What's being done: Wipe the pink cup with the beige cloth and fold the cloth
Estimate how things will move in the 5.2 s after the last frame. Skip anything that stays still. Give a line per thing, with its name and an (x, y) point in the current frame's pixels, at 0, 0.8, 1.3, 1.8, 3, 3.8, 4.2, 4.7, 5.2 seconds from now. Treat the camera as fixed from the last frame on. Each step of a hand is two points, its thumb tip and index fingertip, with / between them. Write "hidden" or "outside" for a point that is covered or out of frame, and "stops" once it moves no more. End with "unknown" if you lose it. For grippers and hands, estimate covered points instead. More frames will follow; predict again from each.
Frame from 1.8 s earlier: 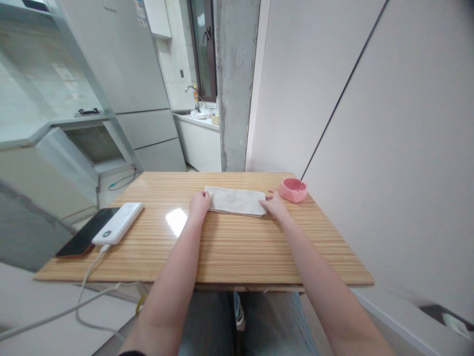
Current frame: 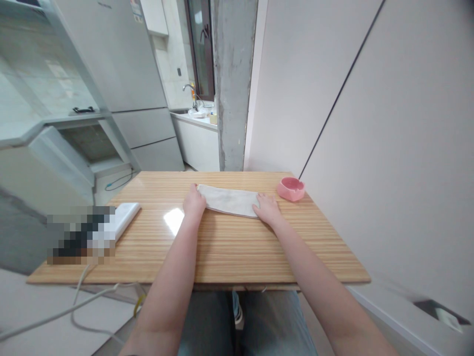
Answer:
beige cloth: (229, 202) (237, 201) (243, 203) (300, 219) (310, 222) (310, 222) (310, 222) (315, 219) (237, 218)
pink cup: (291, 189) (291, 189) (291, 189) (291, 189) (296, 188) (238, 190) (186, 179) (169, 188) (169, 189)
left hand: (199, 197)/(197, 186) (251, 210)/(258, 209) (232, 192)/(234, 188) (239, 205)/(241, 208) (238, 206)/(240, 199) (240, 206)/(241, 198) (195, 189)/(191, 184) (178, 196)/(174, 192) (202, 193)/(200, 188)
right hand: (253, 205)/(253, 197) (258, 198)/(254, 192) (239, 208)/(235, 206) (299, 215)/(298, 214) (273, 190)/(276, 178) (240, 203)/(239, 200) (250, 194)/(251, 182) (284, 214)/(288, 205) (234, 205)/(231, 203)

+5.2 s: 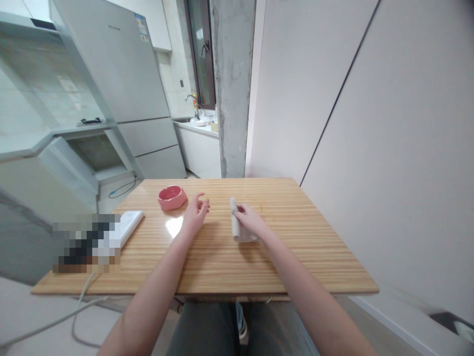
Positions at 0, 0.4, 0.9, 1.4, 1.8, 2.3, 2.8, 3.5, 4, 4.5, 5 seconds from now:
beige cloth: (240, 225) (171, 224) (157, 229) (157, 229) (157, 229) (157, 229) (157, 229) (165, 225) (204, 232) (222, 232) (268, 188)
pink cup: (173, 198) (173, 198) (173, 198) (173, 198) (173, 198) (172, 196) (235, 196) (241, 205) stops
left hand: (204, 200)/(203, 195) (160, 220)/(158, 201) (224, 209)/(226, 207) (245, 211)/(251, 208) (239, 206)/(244, 206) (181, 199)/(177, 199) (238, 207)/(235, 208) (164, 215)/(165, 205) (199, 229)/(188, 207) (216, 226)/(214, 203) (234, 190)/(227, 181)
right hand: (236, 212)/(234, 210) (256, 198)/(254, 196) (252, 202)/(249, 199) (245, 208)/(239, 203) (245, 208)/(239, 205) (245, 209)/(241, 210) (249, 198)/(252, 189) (249, 198)/(246, 194) (253, 196)/(253, 192) (251, 195)/(251, 189) (273, 188)/(271, 185)

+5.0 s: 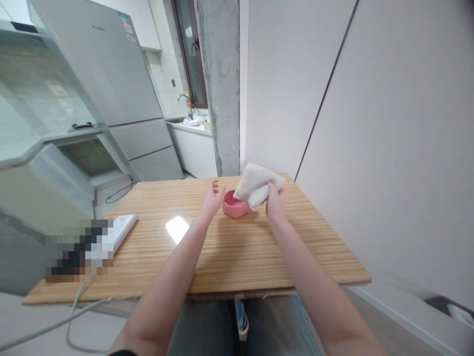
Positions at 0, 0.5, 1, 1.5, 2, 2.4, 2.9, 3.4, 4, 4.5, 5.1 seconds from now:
beige cloth: (257, 185) (240, 201) (238, 203) (238, 201) (235, 205) (237, 199) (236, 207) (239, 205) (237, 208) stops
pink cup: (236, 204) (234, 198) (232, 193) (226, 192) (226, 191) (223, 191) (230, 194) stops
right hand: (265, 184)/(263, 181) (235, 215)/(234, 207) (233, 208)/(229, 200) (239, 204)/(231, 198) (237, 212)/(226, 199) (232, 214)/(224, 206) (238, 212)/(232, 207) (240, 211)/(236, 208) (237, 212)/(233, 210) (237, 210)/(231, 205) (235, 212)/(228, 206)

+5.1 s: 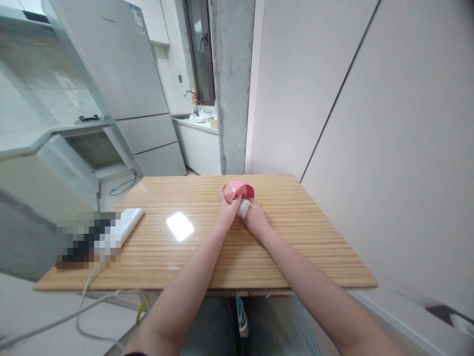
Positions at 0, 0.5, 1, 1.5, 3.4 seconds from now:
beige cloth: (244, 208) (242, 209) (241, 208) (240, 207) (247, 194)

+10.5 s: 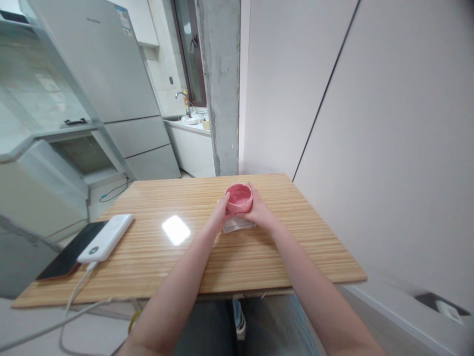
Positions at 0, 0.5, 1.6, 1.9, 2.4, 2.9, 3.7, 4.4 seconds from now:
beige cloth: (238, 222) (238, 222) (231, 209) (224, 207) (231, 210) (230, 209) (231, 210) (221, 210)
pink cup: (239, 199) (287, 188) (285, 193) stops
left hand: (229, 193)/(235, 194) (243, 211)/(243, 206) (224, 194)/(225, 196) (204, 187)/(210, 187) (205, 209)/(202, 207) (205, 209)/(200, 212) (204, 207)/(202, 207) (196, 202)/(192, 200)
right hand: (236, 216)/(246, 184) (277, 192)/(291, 188) (237, 212)/(243, 194) (248, 214)/(248, 213) (258, 207)/(260, 191) (260, 207)/(259, 201) (265, 207)/(261, 204) (247, 211)/(248, 202)

